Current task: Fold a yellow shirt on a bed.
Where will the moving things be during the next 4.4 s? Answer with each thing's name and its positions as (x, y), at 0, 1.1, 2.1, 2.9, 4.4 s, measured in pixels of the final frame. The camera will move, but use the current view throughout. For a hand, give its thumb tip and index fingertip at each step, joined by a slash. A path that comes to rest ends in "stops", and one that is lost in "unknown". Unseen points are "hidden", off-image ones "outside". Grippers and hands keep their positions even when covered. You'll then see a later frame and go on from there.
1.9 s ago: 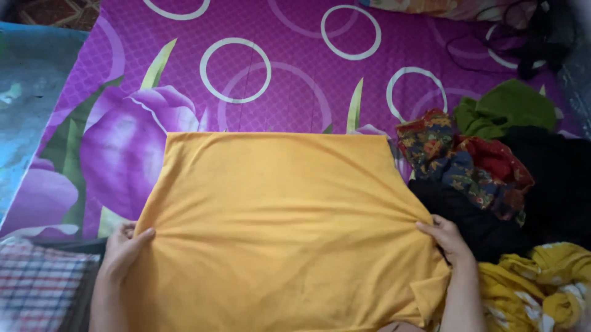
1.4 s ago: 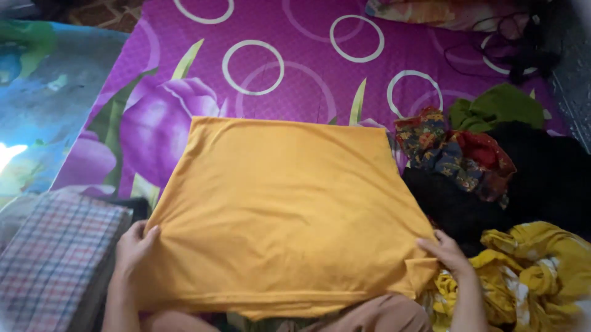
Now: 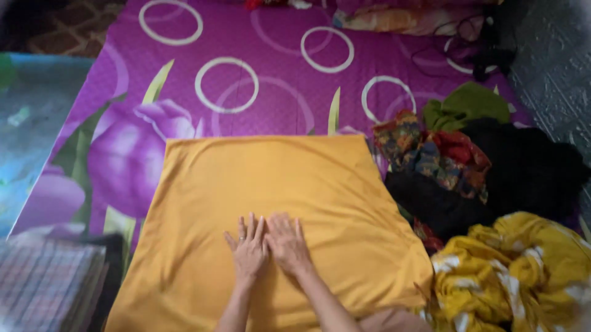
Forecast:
yellow shirt: (270, 231) (270, 231) (277, 206) (271, 210) (248, 233)
left hand: (261, 237)/(252, 220) (261, 173)/(256, 156) (181, 138)/(164, 130) (264, 218)/(258, 200) (396, 309)/(399, 291)
right hand: (283, 234)/(283, 215) (265, 174)/(267, 158) (359, 135)/(365, 131) (279, 214)/(282, 196) (418, 269)/(426, 269)

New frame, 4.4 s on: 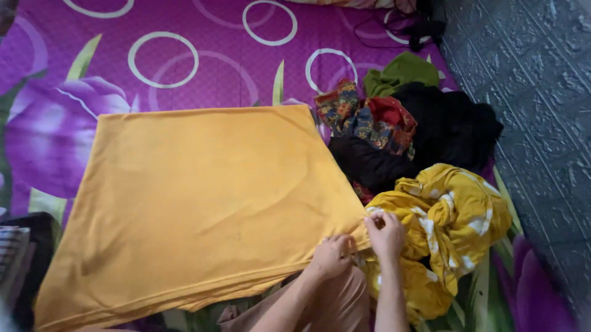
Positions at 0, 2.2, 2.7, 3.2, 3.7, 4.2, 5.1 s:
yellow shirt: (208, 203) (219, 183) (199, 196) (207, 203) (204, 202) (198, 204) (200, 203)
left hand: (349, 255)/(351, 239) (321, 109)/(313, 101) (297, 89)/(297, 88) (241, 108)/(234, 107) (232, 117)/(221, 105) (223, 228)/(208, 220) (191, 272)/(191, 264)

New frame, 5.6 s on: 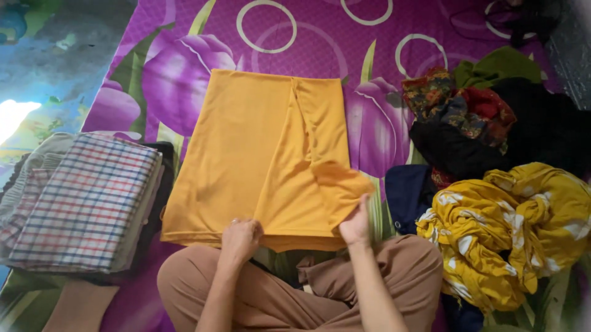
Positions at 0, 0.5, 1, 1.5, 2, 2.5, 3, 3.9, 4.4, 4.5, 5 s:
left hand: (258, 231)/(259, 231) (254, 224)/(250, 223) (279, 192)/(283, 184) (295, 183)/(282, 163) (304, 187)/(300, 163) (319, 130)/(318, 114) (305, 107)/(301, 93) (303, 175)/(300, 158) (273, 201)/(277, 184) (271, 207)/(270, 196) (264, 221)/(257, 222)
right hand: (362, 192)/(347, 183) (281, 241)/(278, 230) (319, 128)/(320, 127) (308, 84)/(308, 83) (305, 113)/(310, 99) (322, 109)/(325, 98) (321, 102)/(328, 90) (321, 176)/(329, 160) (326, 224)/(334, 206) (324, 233)/(328, 217) (324, 251)/(319, 244)

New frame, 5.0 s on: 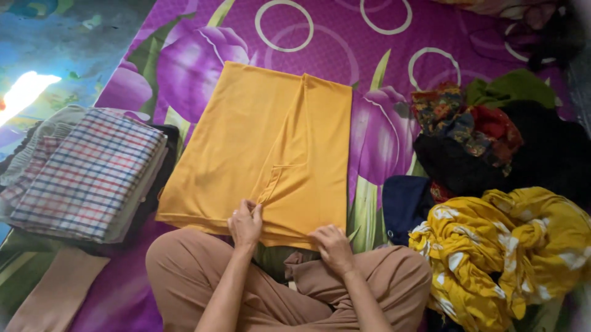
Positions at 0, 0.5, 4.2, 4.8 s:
yellow shirt: (268, 152) (273, 154) (304, 154) (308, 146)
left hand: (261, 206)/(254, 207) (305, 204)/(301, 183) (307, 223)/(306, 211) (302, 156)/(296, 144)
right hand: (316, 240)/(312, 233) (311, 208)/(319, 190) (339, 99)/(340, 90) (290, 128)/(289, 112)

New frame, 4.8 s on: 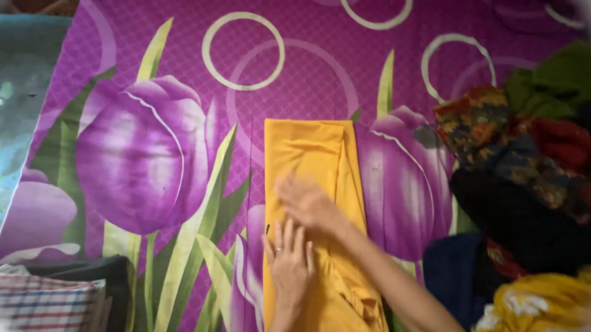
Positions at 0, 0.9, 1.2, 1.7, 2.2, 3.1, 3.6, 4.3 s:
yellow shirt: (317, 229) (307, 214) (305, 213) (305, 213) (312, 240) (317, 256) (312, 243) (320, 256)
left hand: (312, 245)/(300, 228) (286, 158)/(277, 139) (291, 157)/(285, 135) (296, 191)/(293, 168) (281, 311)/(269, 281) outside outside outside/(324, 329)
right hand: (288, 206)/(282, 181) (328, 134)/(332, 132) (294, 148)/(294, 131) (310, 190)/(311, 165) (363, 264)/(362, 247) outside/(389, 330) (373, 272)/(382, 268) (343, 309)/(359, 279)

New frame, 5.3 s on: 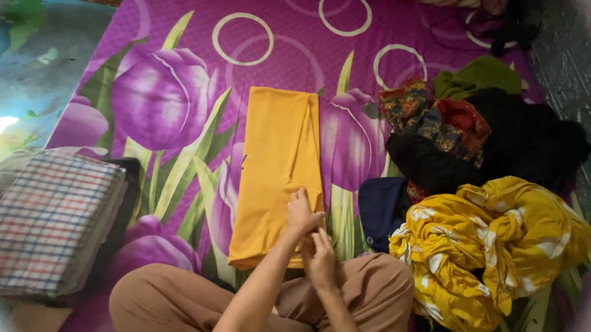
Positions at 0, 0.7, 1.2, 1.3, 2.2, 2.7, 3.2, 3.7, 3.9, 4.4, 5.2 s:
yellow shirt: (279, 175) (287, 167) (286, 169) (287, 171) (282, 170) (278, 168) (279, 166) (279, 166) (283, 167) (281, 191) (287, 166)
left hand: (322, 212)/(303, 186) (274, 184)/(268, 175) (261, 192)/(249, 185) (266, 219)/(249, 215) (281, 244)/(261, 240) (273, 246)/(270, 237) (296, 245)/(291, 220) (277, 233)/(270, 214) (252, 217)/(237, 204) (245, 246)/(228, 224) (257, 180)/(252, 187)
right hand: (304, 240)/(308, 234) (277, 249)/(276, 237) (288, 233)/(283, 224) (294, 202)/(291, 194) (278, 189)/(282, 183) (285, 188)/(287, 185) (273, 197)/(267, 181) (298, 209)/(297, 198) (321, 214)/(331, 205) (325, 246)/(336, 226) (323, 177)/(326, 171)

